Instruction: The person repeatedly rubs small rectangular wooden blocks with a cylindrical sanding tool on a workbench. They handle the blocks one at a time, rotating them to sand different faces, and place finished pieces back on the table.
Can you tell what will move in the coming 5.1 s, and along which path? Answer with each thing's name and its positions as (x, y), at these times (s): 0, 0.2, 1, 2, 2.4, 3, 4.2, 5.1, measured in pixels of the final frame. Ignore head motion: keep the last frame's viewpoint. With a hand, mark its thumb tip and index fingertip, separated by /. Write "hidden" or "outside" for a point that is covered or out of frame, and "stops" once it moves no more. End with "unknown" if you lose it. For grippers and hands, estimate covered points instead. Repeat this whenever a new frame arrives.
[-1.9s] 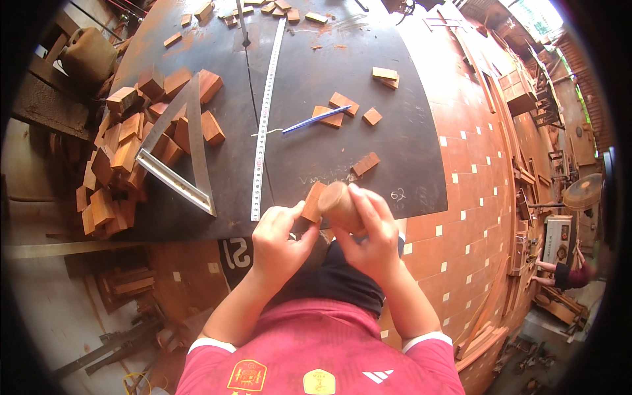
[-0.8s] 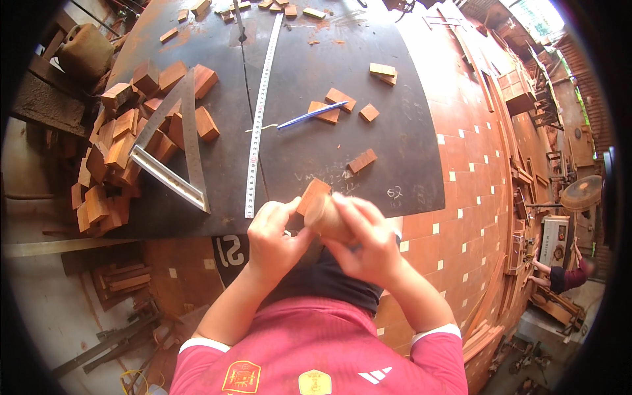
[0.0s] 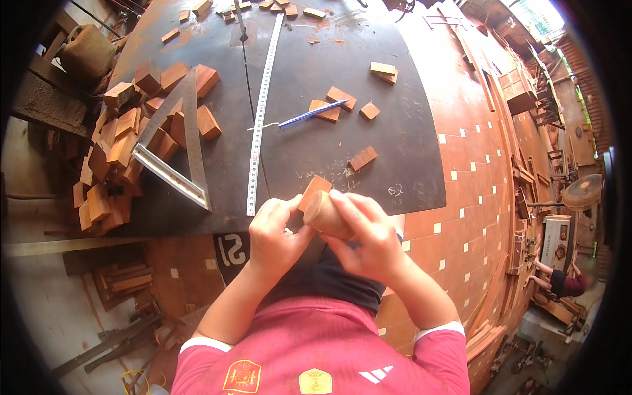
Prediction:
cylindrical sanding tool: (328, 215) (334, 207) (337, 200) (337, 198) (328, 213) (338, 199) (361, 167) (432, 214)
left hand: (309, 216)/(300, 199) (308, 216)/(299, 198) (310, 214)/(302, 198) (309, 214)/(302, 197) (309, 214)/(302, 198) (310, 213)/(302, 197) (309, 213)/(300, 195) (320, 190)/(313, 172)
right hand: (329, 230)/(334, 187) (333, 223)/(339, 181) (334, 222)/(339, 178) (332, 221)/(341, 177) (329, 229)/(334, 185) (333, 221)/(342, 175) (353, 190)/(369, 153) (421, 220)/(446, 201)

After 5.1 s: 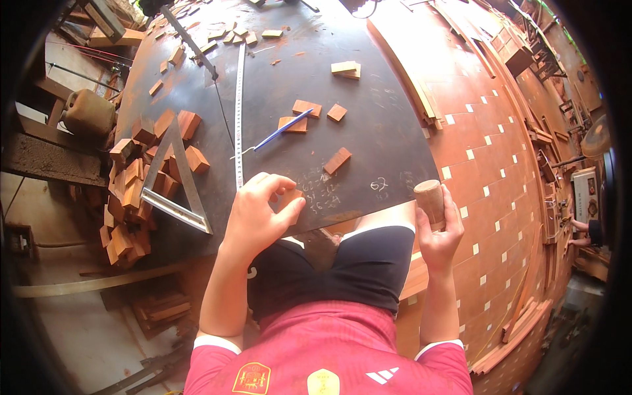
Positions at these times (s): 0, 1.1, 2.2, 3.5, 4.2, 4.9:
small rectangular wooden block: (287, 200) (297, 202) stops
cylindrical sanding tool: (430, 201) (343, 202) (330, 201) (330, 198) (321, 217) (326, 192)
left hand: (301, 200)/(292, 185) (309, 226)/(287, 180) (313, 225)/(293, 183) (312, 223)/(293, 182) (308, 222)/(291, 181) (306, 223)/(290, 180)
right hand: (419, 210)/(441, 185) (339, 220)/(348, 178) (330, 222)/(326, 184) (330, 219)/(327, 180) (325, 229)/(320, 193) (323, 218)/(323, 178)

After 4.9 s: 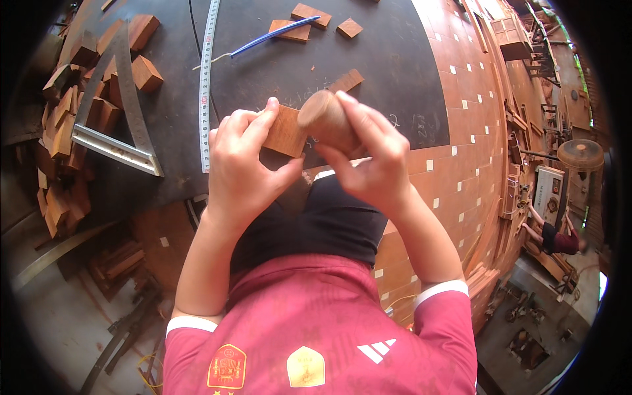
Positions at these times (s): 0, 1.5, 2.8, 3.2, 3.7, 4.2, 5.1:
small rectangular wooden block: (287, 131) (268, 139) (271, 144) (274, 139) (273, 139) (276, 138) (279, 133)
cylindrical sanding tool: (329, 122) (378, 161) (303, 133) (311, 157) (300, 130) (295, 103) (351, 132)
left hand: (291, 161)/(277, 102) (279, 160)/(267, 101) (281, 163)/(264, 117) (282, 163)/(266, 114) stops
right hand: (318, 156)/(331, 104) (362, 179)/(393, 133) (300, 159)/(304, 98) (308, 184)/(313, 122) (301, 156)/(307, 92) (291, 131)/(302, 69) (378, 122)/(336, 112)

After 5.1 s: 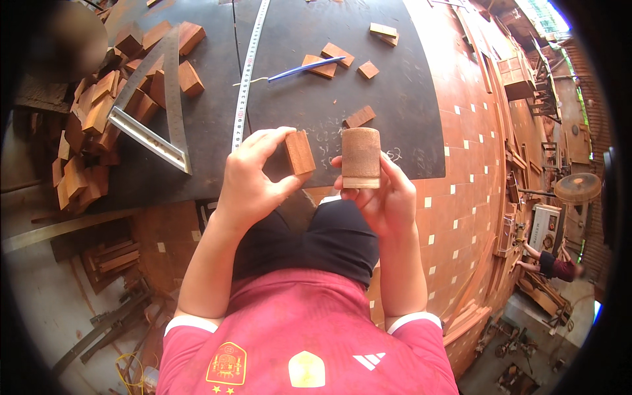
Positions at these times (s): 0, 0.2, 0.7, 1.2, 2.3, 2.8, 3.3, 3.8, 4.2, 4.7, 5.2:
cylindrical sanding tool: (360, 158) (358, 159) (329, 130) (328, 148) (323, 134) (322, 164) (321, 160) (313, 143) (312, 155) (316, 164) (312, 142)
right hand: (384, 151)/(349, 140) (367, 160)/(349, 139) (322, 152)/(334, 105) (327, 175)/(335, 125) (326, 160)/(328, 112) (329, 185)/(325, 141) (329, 183)/(322, 134) (321, 168)/(316, 119) (321, 178)/(317, 129) (324, 187)/(317, 139) (320, 166)/(313, 117)

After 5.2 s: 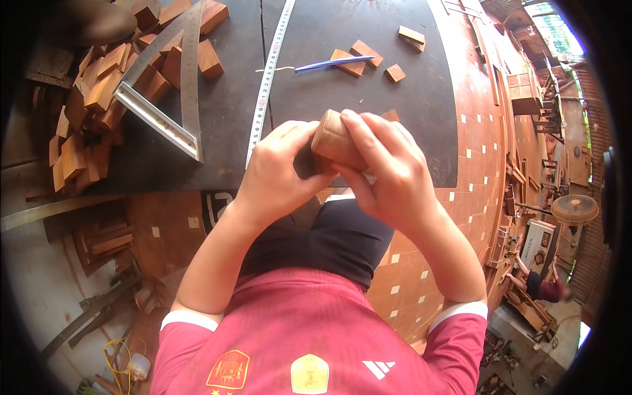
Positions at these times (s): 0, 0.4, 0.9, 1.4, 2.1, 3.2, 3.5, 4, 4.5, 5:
small rectangular wooden block: (323, 162) (326, 152) (330, 140) (321, 157) hidden (326, 149) (309, 139) (322, 140) (309, 150) (308, 150)
cylindrical sanding tool: (341, 141) (338, 151) (342, 170) (338, 135) (337, 154) (417, 218) (410, 213) (406, 223) (401, 220) (341, 162)
left hand: (333, 170)/(325, 130) (329, 170)/(326, 130) (332, 170)/(329, 127) (327, 170)/(322, 130) (331, 173)/(323, 132) (329, 171)/(327, 123) (313, 162)/(302, 101) (318, 161)/(324, 105) (308, 174)/(308, 117) (304, 176)/(300, 132)
right hand: (343, 167)/(346, 116) (341, 176)/(344, 126) (345, 192)/(347, 145) (338, 164)/(344, 112) (339, 178)/(346, 127) (402, 227)/(428, 203) (395, 224)/(421, 199) (391, 233)/(417, 209) (386, 229)/(414, 205) (334, 187)/(346, 139)

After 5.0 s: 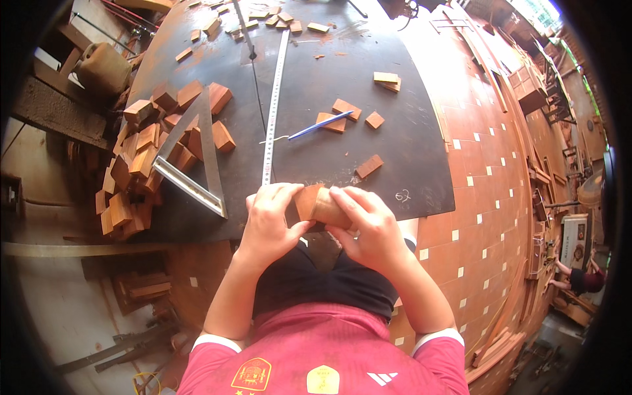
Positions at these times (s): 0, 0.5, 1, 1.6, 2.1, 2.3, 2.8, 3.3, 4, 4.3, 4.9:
small rectangular wooden block: (309, 201) (316, 203) (322, 211) (329, 208) (335, 206) (332, 209) (337, 209) (334, 207) (332, 214) (333, 212) (332, 218)
cylindrical sanding tool: (333, 207) (366, 184) (353, 202) (353, 205) (343, 234) (359, 214) (379, 207) (349, 234) (351, 210) (352, 207) (347, 213)
left hand: (309, 223)/(300, 188) (314, 225)/(302, 195) (325, 226)/(312, 204) (330, 221)/(319, 209) (332, 223)/(321, 209) (333, 222)/(322, 210) (334, 223)/(324, 210) (330, 226)/(323, 211) (332, 227)/(327, 208) stops
right hand: (332, 229)/(332, 189) (359, 199)/(377, 163) (341, 218)/(366, 179) (344, 223)/(360, 185) (336, 250)/(354, 214) (349, 228)/(371, 198) (366, 221)/(389, 190) (332, 247)/(361, 219) (348, 230)/(356, 188) (347, 225)/(358, 182) (344, 232)/(353, 191)

